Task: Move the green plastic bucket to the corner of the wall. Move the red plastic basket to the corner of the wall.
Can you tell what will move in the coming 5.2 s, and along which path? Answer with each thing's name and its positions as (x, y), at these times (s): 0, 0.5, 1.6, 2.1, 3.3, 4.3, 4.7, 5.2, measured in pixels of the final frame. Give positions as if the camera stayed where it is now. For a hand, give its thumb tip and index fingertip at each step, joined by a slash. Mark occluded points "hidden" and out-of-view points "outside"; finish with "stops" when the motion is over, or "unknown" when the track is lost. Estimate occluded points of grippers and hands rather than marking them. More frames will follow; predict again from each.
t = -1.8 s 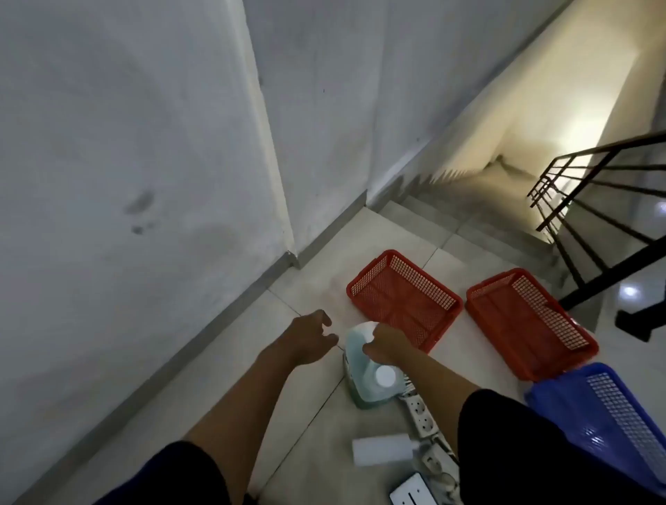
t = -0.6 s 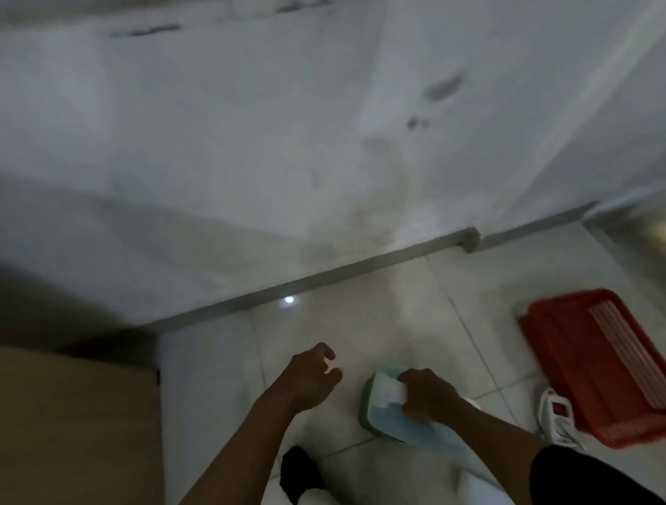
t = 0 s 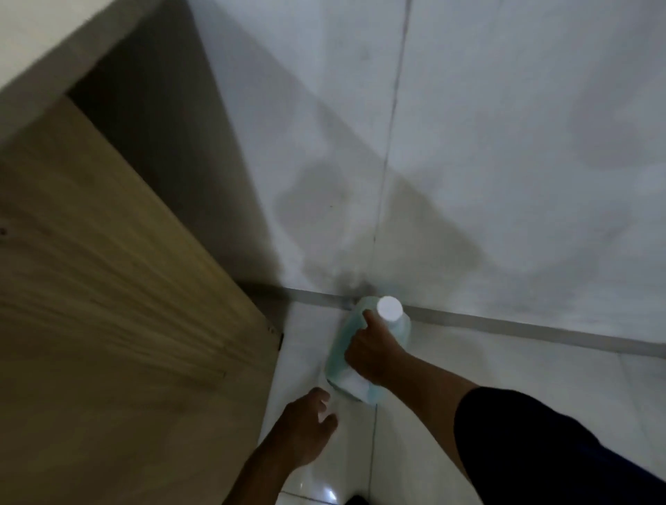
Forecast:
plastic jug of green liquid: (364, 349) (333, 325) hidden hidden (334, 333) stops
red plastic basket: outside outside outside outside (506, 423) hidden hidden outside
left hand: (337, 411)/(331, 392) (362, 357)/(327, 323) outside outside (503, 482)/(479, 450) outside outside outside
right hand: (366, 352)/(364, 344) (364, 367)/(345, 333) outside outside (557, 471)/(553, 449) outside outside outside

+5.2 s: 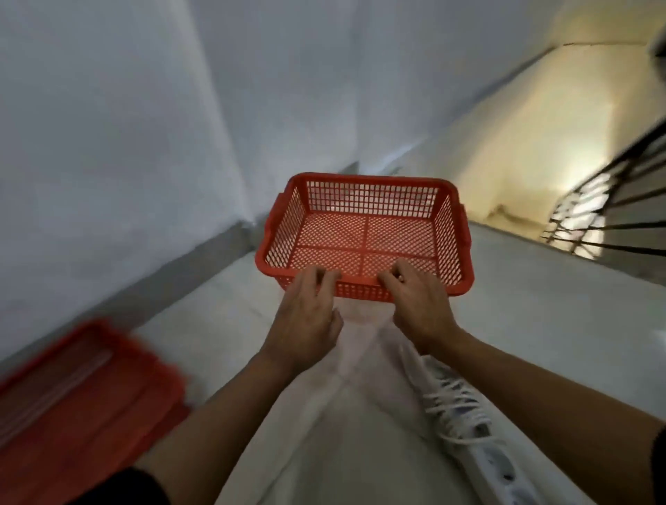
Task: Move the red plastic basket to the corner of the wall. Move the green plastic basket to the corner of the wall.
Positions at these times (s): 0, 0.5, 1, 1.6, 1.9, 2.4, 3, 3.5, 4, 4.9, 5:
red plastic basket: (364, 236) (60, 328) (5, 451) outside outside stops
green plastic basket: hidden hidden hidden hidden hidden hidden hidden hidden (493, 387) (224, 310) (224, 317)
left hand: (338, 317)/(337, 281) outside outside outside (121, 439)/(132, 424) outside outside outside (376, 377)/(358, 376) (73, 374)/(59, 377) (84, 377)/(52, 373)
right hand: (392, 299)/(385, 280) (117, 381)/(105, 379) outside/(68, 489) outside outside/(145, 442) outside outside outside outside (211, 388)/(245, 363) (202, 392)/(232, 369)

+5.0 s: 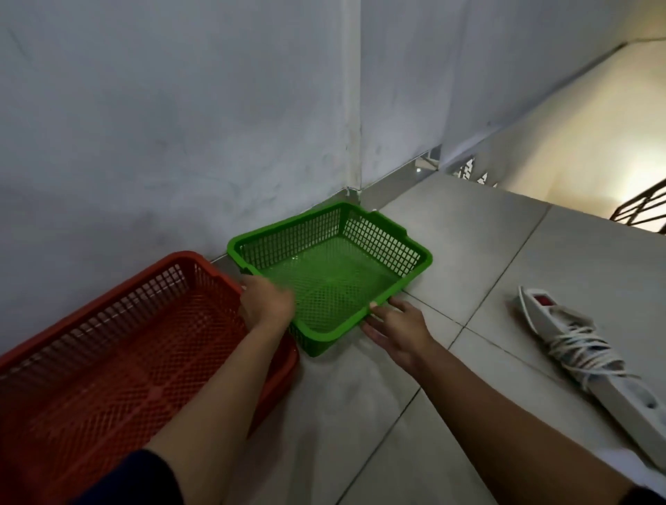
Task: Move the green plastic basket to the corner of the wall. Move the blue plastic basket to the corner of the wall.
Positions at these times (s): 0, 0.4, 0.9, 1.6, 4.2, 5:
green plastic basket: (331, 273) (376, 312) stops
blue plastic basket: outside outside outside outside (330, 276) (330, 276)
left hand: (279, 285)/(250, 282) (351, 286)/(316, 266) outside outside (391, 328)/(356, 312) (409, 391)/(400, 359)
right hand: (368, 308)/(380, 298) (355, 316)/(369, 293) outside outside (485, 354)/(468, 313) (416, 389)/(412, 357)

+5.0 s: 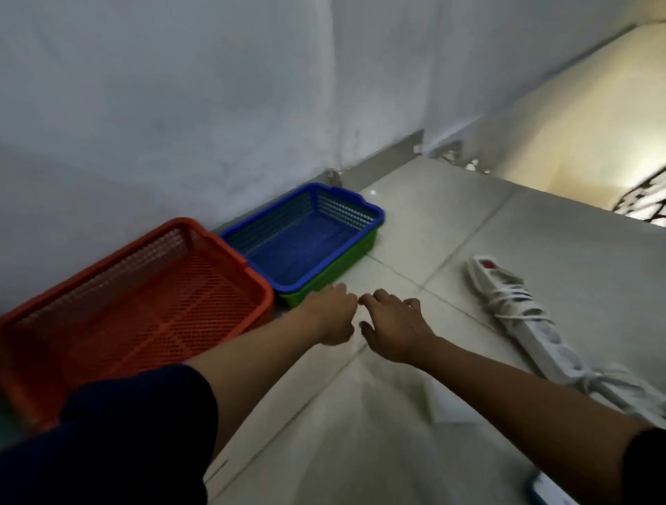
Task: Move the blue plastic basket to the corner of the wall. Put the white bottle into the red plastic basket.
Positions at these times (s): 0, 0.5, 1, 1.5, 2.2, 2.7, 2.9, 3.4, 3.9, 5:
red plastic basket: (140, 318) (151, 333) (160, 331) (162, 325) stops
white pump bottle: (453, 404) (453, 404) (453, 404) (453, 404) (438, 354) (235, 261) (172, 287) (174, 339) (158, 375) (158, 375)
blue and white flat device: (552, 493) (552, 493) (552, 493) (552, 493) (552, 493) (552, 493) (552, 493) (552, 493) (552, 493) outside
left hand: (352, 320)/(350, 300) (188, 392)/(183, 379) (162, 372)/(171, 357) (391, 366)/(380, 336) (423, 375)/(413, 327) (230, 300)/(199, 266) (169, 326)/(131, 294) (159, 352)/(141, 342) (239, 361)/(216, 332) (547, 445)/(536, 437)
right hand: (360, 320)/(360, 299) (246, 310)/(252, 277) (255, 323)/(261, 296) (404, 352)/(399, 315) (443, 371)/(431, 323) (273, 304)/(242, 266) (265, 337)/(233, 301) (296, 364)/(267, 320) (383, 361)/(359, 322) outside/(612, 479)

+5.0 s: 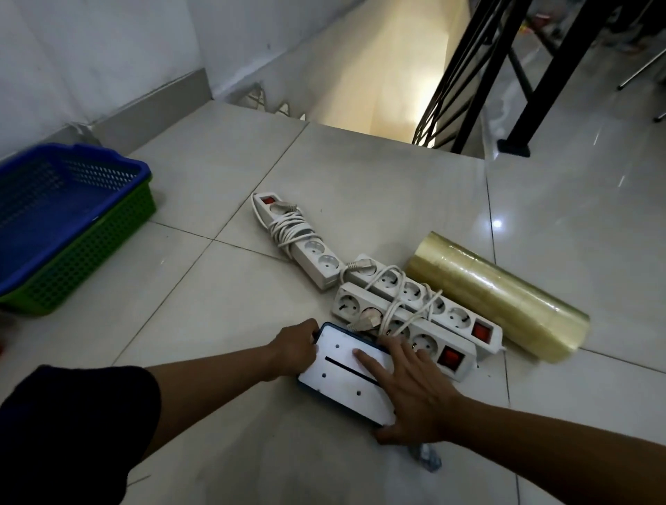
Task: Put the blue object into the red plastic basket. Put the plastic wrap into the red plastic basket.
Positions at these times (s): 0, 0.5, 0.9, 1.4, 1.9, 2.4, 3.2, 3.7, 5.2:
blue and white flat device: (354, 375) (183, 341) outside outside outside outside hidden hidden outside
roll of plastic wrap: (499, 297) (499, 297) (499, 297) (499, 297) (499, 297) (499, 297) (499, 297) (501, 285) outside
left hand: (316, 338)/(314, 336) (149, 314)/(157, 310) outside outside outside outside (280, 255)/(276, 230) (362, 284)/(355, 268) outside
right hand: (365, 433)/(353, 342) (243, 354)/(269, 296) (24, 277)/(69, 246) outside outside outside (305, 285)/(300, 244) (430, 283)/(433, 244) (42, 277)/outside

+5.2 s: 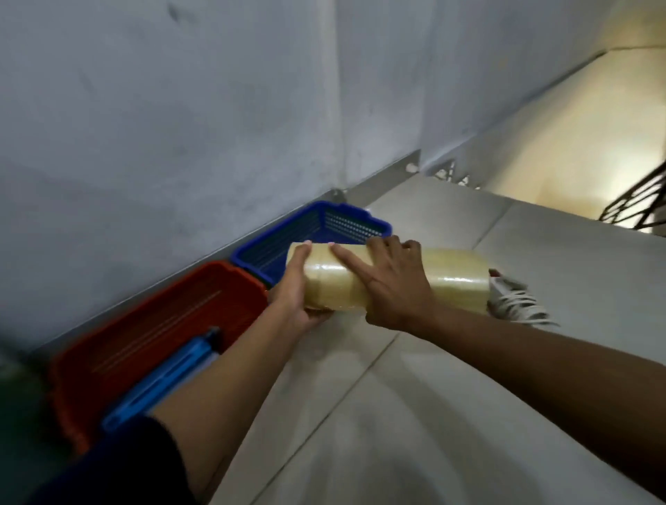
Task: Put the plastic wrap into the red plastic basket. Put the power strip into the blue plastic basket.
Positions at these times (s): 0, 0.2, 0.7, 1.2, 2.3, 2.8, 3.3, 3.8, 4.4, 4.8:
roll of plastic wrap: (387, 279) (261, 295) (117, 325) (133, 318) (227, 281) stops
white power strip with coiled cord: (517, 304) (517, 304) (517, 304) (517, 304) (517, 304) (512, 321) (440, 263) (330, 212) (336, 255) (347, 261)
left hand: (319, 234)/(305, 268) (204, 275)/(213, 300) (62, 329)/(83, 346) (82, 320)/(100, 337) (486, 249)/(463, 256) (492, 299)/(487, 307) (467, 242)/(444, 260) (342, 224)/(324, 206) (336, 247)/(326, 242) (349, 249)/(336, 252)
right hand: (365, 307)/(336, 238) (276, 326)/(229, 272) (190, 326)/(195, 258) (199, 315)/(196, 282) (466, 307)/(469, 270) (498, 335)/(506, 288) (433, 273)/(447, 234) (356, 248)/(367, 218) (367, 279)/(375, 258) (390, 286)/(397, 266)

